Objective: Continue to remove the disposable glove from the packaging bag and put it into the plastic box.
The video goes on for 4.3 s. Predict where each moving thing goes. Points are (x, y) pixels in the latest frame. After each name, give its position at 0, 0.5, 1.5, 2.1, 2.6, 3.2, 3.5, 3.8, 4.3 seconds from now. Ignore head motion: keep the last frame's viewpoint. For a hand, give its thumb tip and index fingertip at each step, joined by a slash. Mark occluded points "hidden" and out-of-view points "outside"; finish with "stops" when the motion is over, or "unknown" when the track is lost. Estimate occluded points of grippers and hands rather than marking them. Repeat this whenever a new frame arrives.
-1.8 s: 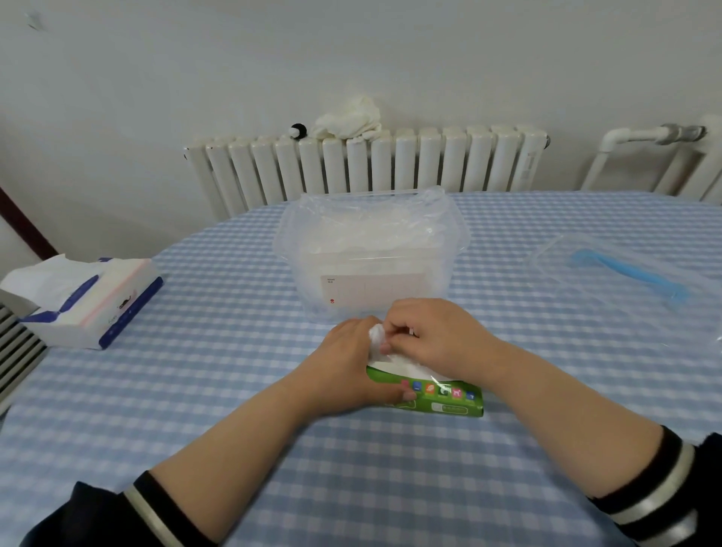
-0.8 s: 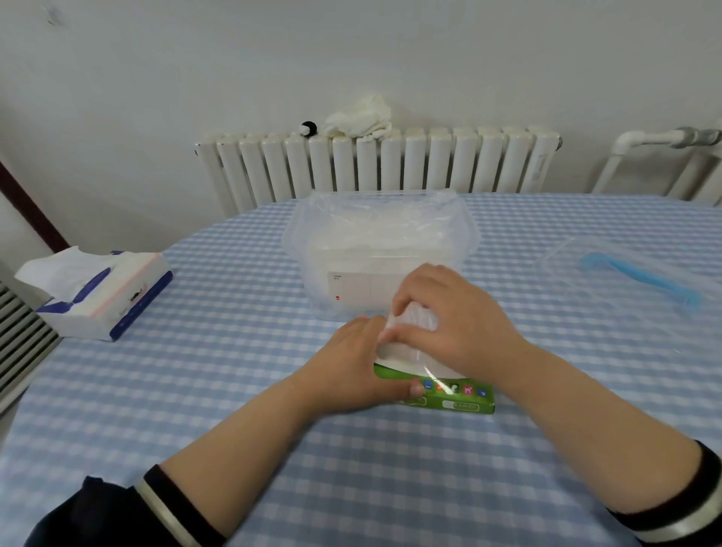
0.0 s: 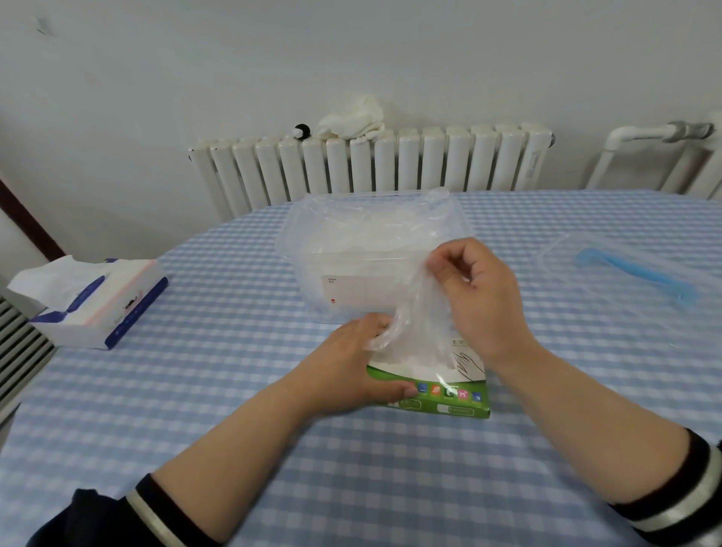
clear disposable glove: (417, 321) (441, 301) (502, 212) (383, 223) (394, 232) hidden hidden hidden hidden
clear disposable glove: hidden hidden (414, 343) (414, 343) (414, 343) (413, 336) (406, 336) (414, 325) (409, 321)
left hand: (418, 385)/(403, 320) (416, 387)/(400, 326) (413, 160)/(434, 169) (314, 174)/(325, 178) (370, 252)/(385, 231) (396, 191)/(415, 185) (426, 375)/(420, 306) (420, 374)/(412, 312) (416, 380)/(414, 334)
right hand: (424, 264)/(426, 269) (494, 216)/(487, 225) (389, 280)/(382, 252) (412, 287)/(407, 233) (443, 235)/(436, 244) (407, 330)/(408, 297) (402, 322)/(408, 319) (409, 290)/(407, 285) (398, 335)/(414, 335)

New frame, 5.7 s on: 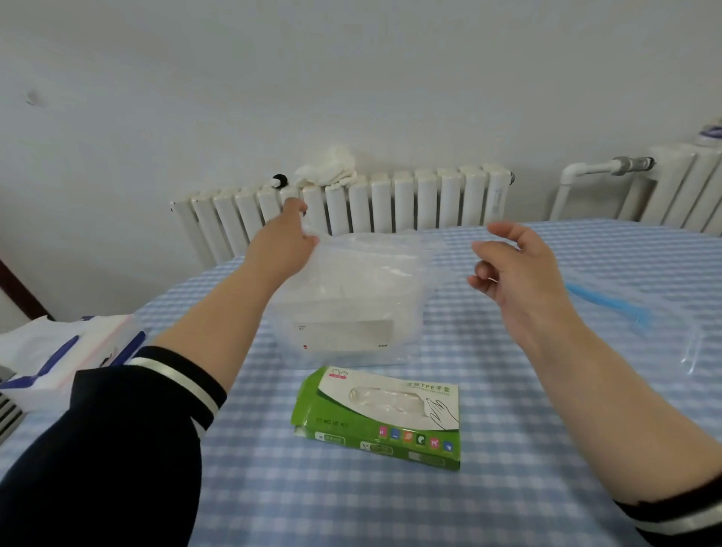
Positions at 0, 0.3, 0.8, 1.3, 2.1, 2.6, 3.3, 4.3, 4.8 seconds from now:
clear disposable glove: (367, 262) (361, 270) (371, 283) hidden hidden hidden hidden hidden hidden
clear disposable glove: hidden hidden hidden hidden hidden (376, 390) (398, 307) (373, 354) (361, 284)
left hand: (315, 233)/(303, 206) (292, 246)/(299, 223) (361, 305)/(376, 291) (363, 275)/(369, 269) (385, 440)/(373, 346) (384, 439)/(373, 345) (365, 364)/(379, 357) (372, 301)/(366, 231) (322, 228)/(346, 221)
right hand: (473, 246)/(484, 227) (423, 272)/(425, 261) (378, 350)/(375, 341) (363, 404)/(364, 383) (365, 395)/(362, 404) (364, 402)/(363, 388) (403, 280)/(409, 260) (387, 333)/(383, 272) (451, 264)/(468, 209)

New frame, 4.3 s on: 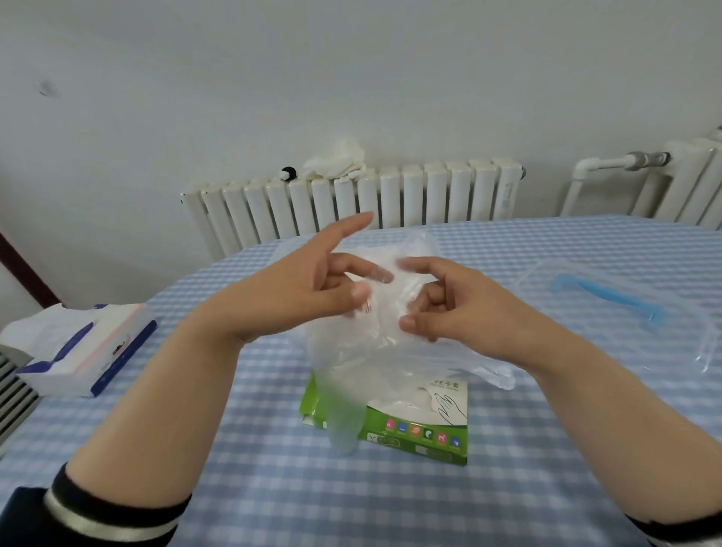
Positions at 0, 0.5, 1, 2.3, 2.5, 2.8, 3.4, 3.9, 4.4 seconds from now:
clear disposable glove: (384, 344) (370, 276) (373, 252) hidden hidden hidden hidden hidden hidden
left hand: (385, 291)/(377, 222) (332, 219)/(356, 213) (327, 275)/(322, 246) (396, 374)/(390, 338) (391, 429)/(384, 354) (390, 429)/(382, 363) (391, 428)/(385, 367) stops
right hand: (398, 324)/(394, 264) (462, 256)/(480, 201) (439, 263)/(448, 215) (385, 390)/(367, 388) (374, 387)/(359, 382) (382, 390)/(386, 390) (377, 391)/(382, 394) (370, 373)/(377, 373) (361, 378)/(370, 364)

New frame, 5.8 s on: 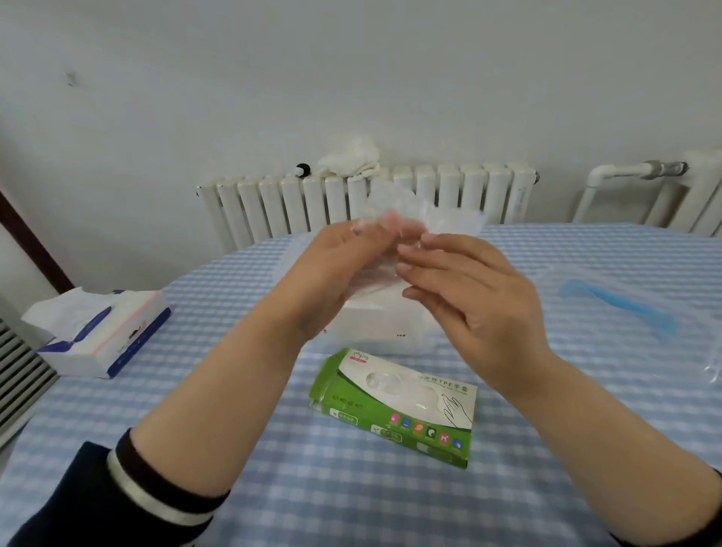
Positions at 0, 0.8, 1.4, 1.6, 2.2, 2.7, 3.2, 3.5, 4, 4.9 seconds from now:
clear disposable glove: (406, 231) (373, 255) (383, 251) (390, 253) (383, 236) stops
left hand: (389, 208)/(426, 237) (321, 240)/(323, 226) (355, 286)/(363, 269) (356, 300)/(376, 278) (366, 199)/(373, 229) (396, 403)/(391, 344) (395, 397)/(388, 335) (395, 400)/(384, 340) (397, 404)/(383, 341) (397, 407)/(381, 341)
right hand: (408, 277)/(402, 260) (407, 297)/(404, 272) (375, 346)/(383, 351) (374, 346)/(380, 350) (379, 383)/(378, 359) (375, 374)/(382, 381) (378, 340)/(379, 346) (373, 334)/(373, 342) (395, 301)/(391, 317) (387, 340)/(389, 356)

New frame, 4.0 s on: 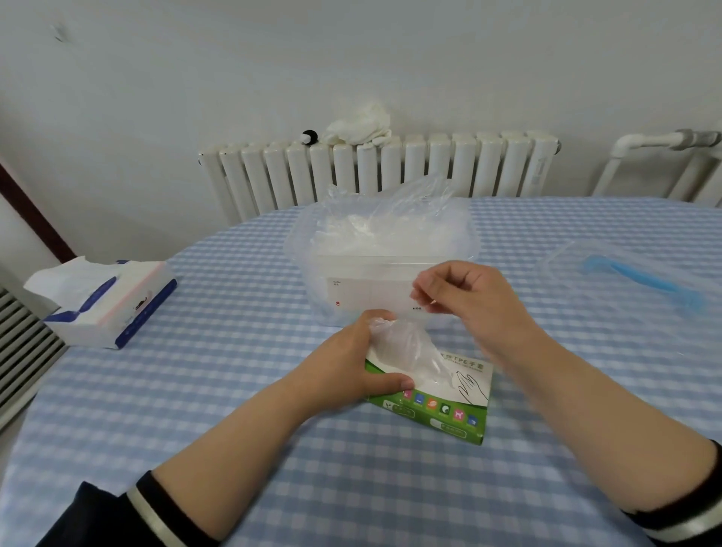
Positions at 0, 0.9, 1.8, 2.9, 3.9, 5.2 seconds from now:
green and white glove package: (416, 388) (417, 389) (418, 390) (416, 390) (413, 386) (436, 405)
clear disposable glove: (406, 347) (411, 338) (411, 338) (414, 330) (405, 331) (457, 291)
left hand: (413, 380)/(398, 316) (413, 382)/(396, 315) (413, 380)/(398, 328) (414, 376)/(407, 332) (417, 383)/(405, 329) (430, 403)/(428, 352)
right hand: (416, 273)/(411, 290) (407, 314)/(406, 331) (403, 300)/(404, 300) (430, 359)/(457, 341) (410, 299)/(399, 317) (524, 178)/(490, 192)

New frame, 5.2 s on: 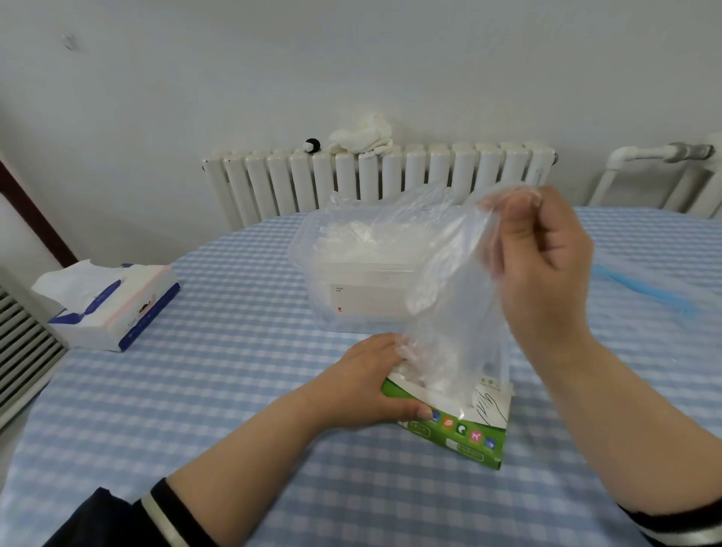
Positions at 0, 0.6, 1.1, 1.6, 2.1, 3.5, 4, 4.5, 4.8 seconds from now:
green and white glove package: (435, 408) (425, 397) (425, 397) (425, 397) (425, 397) (425, 397) (428, 398) (418, 392) (418, 392)
clear disposable glove: (457, 295) (471, 332) (441, 238) (399, 234) (410, 230) hidden hidden hidden hidden
clear disposable glove: hidden hidden (441, 354) (441, 354) (441, 354) (440, 354) (449, 325) (509, 326) (479, 336)
left hand: (430, 406)/(428, 356) (477, 216)/(479, 227) (396, 176)/(403, 139) (346, 214)/(337, 218) (389, 220)/(394, 220) (416, 351)/(426, 331) (428, 399)/(437, 367) (445, 287)/(451, 301) (475, 271)/(486, 263)
right hand: (521, 188)/(489, 201) (455, 216)/(443, 213) (517, 203)/(526, 189) (488, 214)/(496, 197) (467, 232)/(467, 221) (428, 332)/(431, 321) (452, 249)/(447, 261) (502, 197)/(496, 206) (474, 213)/(486, 237)

